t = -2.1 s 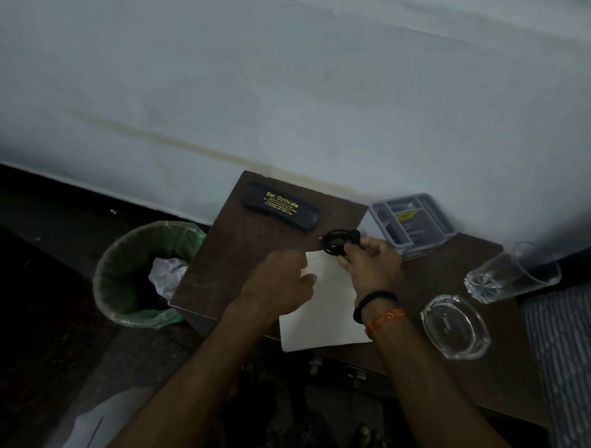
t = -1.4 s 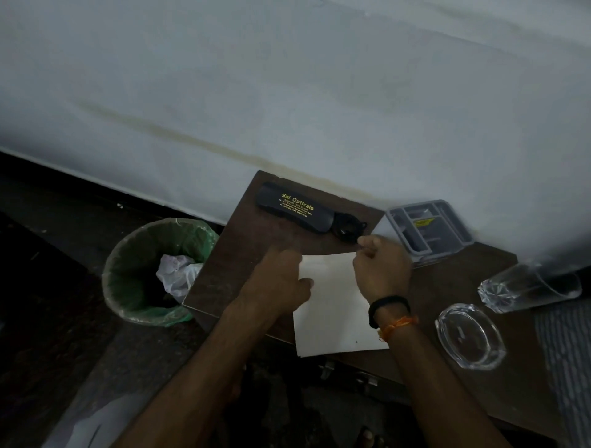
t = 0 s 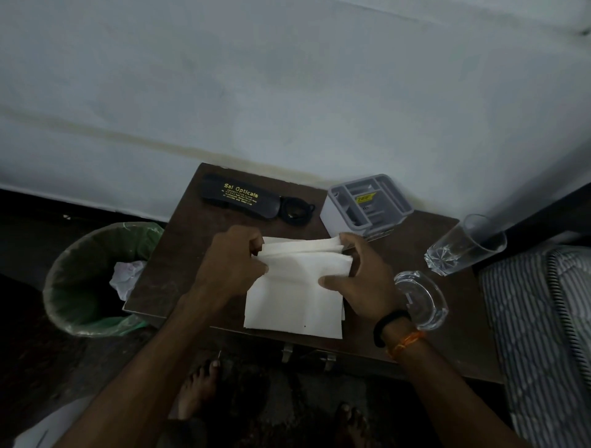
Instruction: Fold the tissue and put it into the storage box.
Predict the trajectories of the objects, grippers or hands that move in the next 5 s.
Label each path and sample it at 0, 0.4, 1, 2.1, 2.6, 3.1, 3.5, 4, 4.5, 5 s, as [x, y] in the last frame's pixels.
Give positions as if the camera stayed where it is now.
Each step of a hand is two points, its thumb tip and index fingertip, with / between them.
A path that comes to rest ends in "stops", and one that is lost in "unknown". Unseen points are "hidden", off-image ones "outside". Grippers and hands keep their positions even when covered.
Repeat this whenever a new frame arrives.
stack of white tissues: [297, 288] [297, 283] [301, 279] [313, 241] [321, 256] [325, 251] [327, 253] [326, 250] [328, 256] [338, 260]
left hand: [266, 268]/[259, 256] [267, 266]/[262, 253] [290, 272]/[275, 207] [289, 238]/[288, 213] [304, 242]/[304, 232] [302, 243]/[298, 227] [304, 246]/[303, 222] [302, 250]/[308, 228] [294, 238]/[308, 242] [306, 251]/[324, 259]
right hand: [323, 281]/[337, 240] [320, 275]/[325, 235] [320, 269]/[325, 263] [328, 260]/[328, 226] [327, 254]/[328, 240] [331, 263]/[341, 246] [341, 252]/[340, 231] [341, 260]/[329, 237] [381, 231]/[358, 239] [356, 256]/[351, 237]

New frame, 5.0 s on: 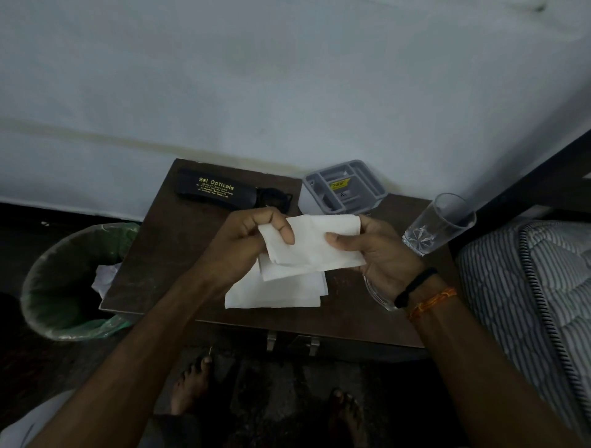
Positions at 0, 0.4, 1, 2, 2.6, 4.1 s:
stack of white tissues: [310, 244] [309, 261] [306, 235] [320, 221] [367, 212] [356, 166]
left hand: [278, 237]/[294, 243] [311, 266]/[299, 240] [308, 259]/[312, 236] [307, 264]/[301, 233] [318, 221]/[305, 202] [327, 185]/[323, 181]
right hand: [329, 239]/[325, 222] [327, 240]/[323, 218] [318, 220]/[303, 222] [316, 240]/[322, 221] [361, 220]/[365, 212] [355, 182]/[361, 167]

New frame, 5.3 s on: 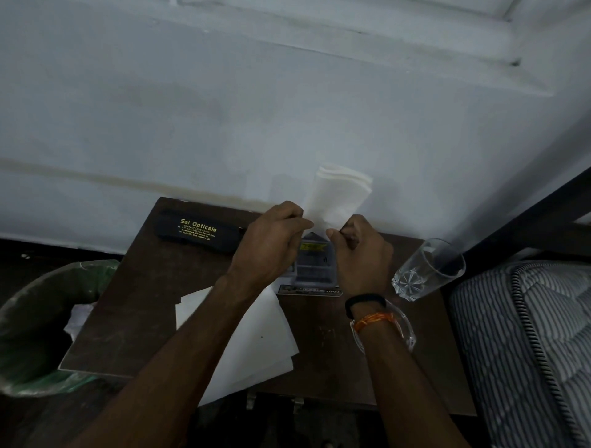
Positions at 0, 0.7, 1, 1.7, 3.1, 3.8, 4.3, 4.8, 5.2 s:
stack of white tissues: [336, 199] [325, 201] [322, 213] [320, 221] stops
stack of white tissues: [253, 340] [253, 340] [253, 340] [253, 340] [221, 344] [256, 334] [262, 328] [275, 310] [266, 315]
left hand: [300, 233]/[307, 225] [307, 226]/[304, 221] [302, 238]/[300, 233] [280, 229]/[277, 229] [201, 325]/[214, 297] [243, 320]/[249, 301] [250, 311]/[254, 297] [252, 287]/[247, 261] [253, 307]/[256, 269]
right hand: [330, 228]/[342, 238] [336, 212]/[349, 193] [335, 224]/[334, 226] [345, 235]/[345, 225] [251, 335]/[250, 296] [282, 316]/[281, 301] [283, 311]/[282, 294] [285, 297]/[292, 265] [278, 300]/[288, 262]

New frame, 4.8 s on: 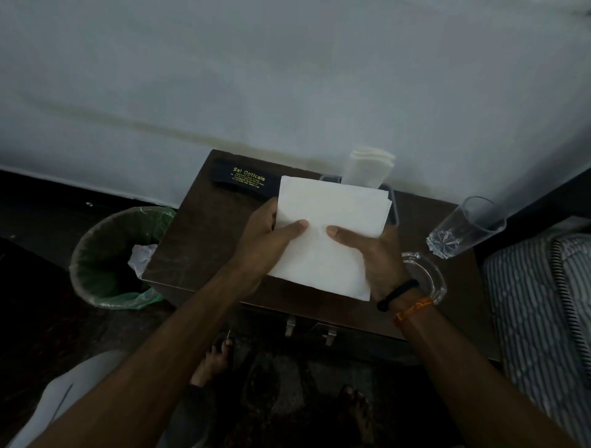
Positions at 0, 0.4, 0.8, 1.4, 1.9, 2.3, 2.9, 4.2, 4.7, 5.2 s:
stack of white tissues: [328, 236] [322, 237] [320, 241] [323, 240] [330, 243] [332, 239] [331, 262] [339, 249] [339, 232] [388, 166]
left hand: [303, 222]/[298, 201] [304, 238]/[306, 208] [308, 237]/[311, 230] [302, 236]/[305, 213] [309, 220]/[315, 222] [299, 218]/[309, 224] [322, 264]/[314, 240] [321, 265]/[323, 241] [325, 250]/[331, 229] [350, 200]/[353, 190]
right hand: [332, 233]/[339, 207] [327, 233]/[336, 203] [328, 246]/[335, 228] [342, 244]/[340, 215] [351, 237]/[345, 230] [383, 219]/[368, 230] [353, 249]/[346, 224] [337, 268]/[336, 249] [341, 250]/[341, 231] [388, 191]/[396, 183]

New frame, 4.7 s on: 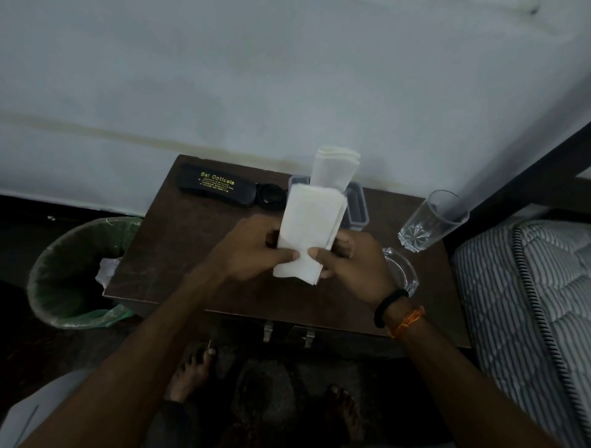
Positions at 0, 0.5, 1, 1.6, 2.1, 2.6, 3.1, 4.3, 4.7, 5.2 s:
stack of white tissues: [309, 232] [350, 164] [348, 161] [336, 178] [331, 178] [335, 180] [336, 181] [334, 186] [334, 188] [339, 187]
grey plastic storage box: [349, 205] [349, 205] [349, 205] [349, 205] [349, 205] [349, 205] [349, 205] [349, 205] [349, 205] [329, 211]
left hand: [296, 251]/[302, 229] [318, 198]/[320, 189] [317, 199]/[328, 177] [314, 215]/[317, 198] [325, 211]/[320, 193] [327, 216]/[320, 196] [316, 205]/[319, 192] [319, 214]/[317, 187] [314, 213]/[304, 195] [298, 222]/[293, 218]
right hand: [313, 249]/[312, 231] [354, 188]/[362, 180] [350, 190]/[361, 198] [344, 203]/[345, 198] [345, 199]/[344, 193] [345, 187]/[348, 184] [347, 186]/[350, 185] [345, 189]/[350, 193] [348, 192]/[356, 182] [344, 223]/[367, 220]

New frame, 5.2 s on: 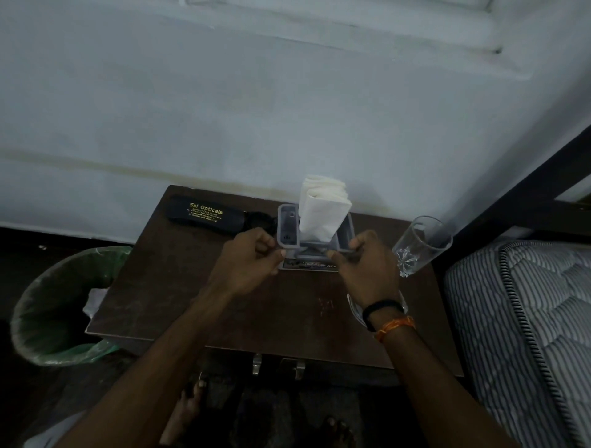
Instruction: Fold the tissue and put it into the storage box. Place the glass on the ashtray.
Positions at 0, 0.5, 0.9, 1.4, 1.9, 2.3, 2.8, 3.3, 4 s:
stack of white tissues: [323, 182] [331, 167] stops
stack of white tissues: [323, 216] [329, 199] stops
grey plastic storage box: [314, 240] [320, 225] stops
clear drinking glass: [421, 246] [421, 246] [421, 246] [421, 246] [424, 244] [421, 246] [412, 268] [395, 282] [387, 286]
clear glass ashtray: [360, 309] [360, 309] [360, 309] [360, 309] [360, 309] [360, 309] [360, 309] [360, 309] [373, 303]
left hand: [284, 253]/[279, 249] [299, 248]/[293, 223] [303, 250]/[292, 220] [331, 306]/[331, 262] [332, 308]/[332, 280] [330, 305]/[332, 272] [330, 306]/[332, 273] [331, 306]/[333, 274] [329, 305]/[325, 269]
right hand: [329, 251]/[352, 249] [337, 238]/[355, 229] [337, 238]/[352, 222] [421, 222]/[457, 209] [400, 233]/[445, 233] [399, 241]/[432, 241] [393, 271]/[424, 256] [377, 293]/[409, 271] [352, 324]/[396, 288]

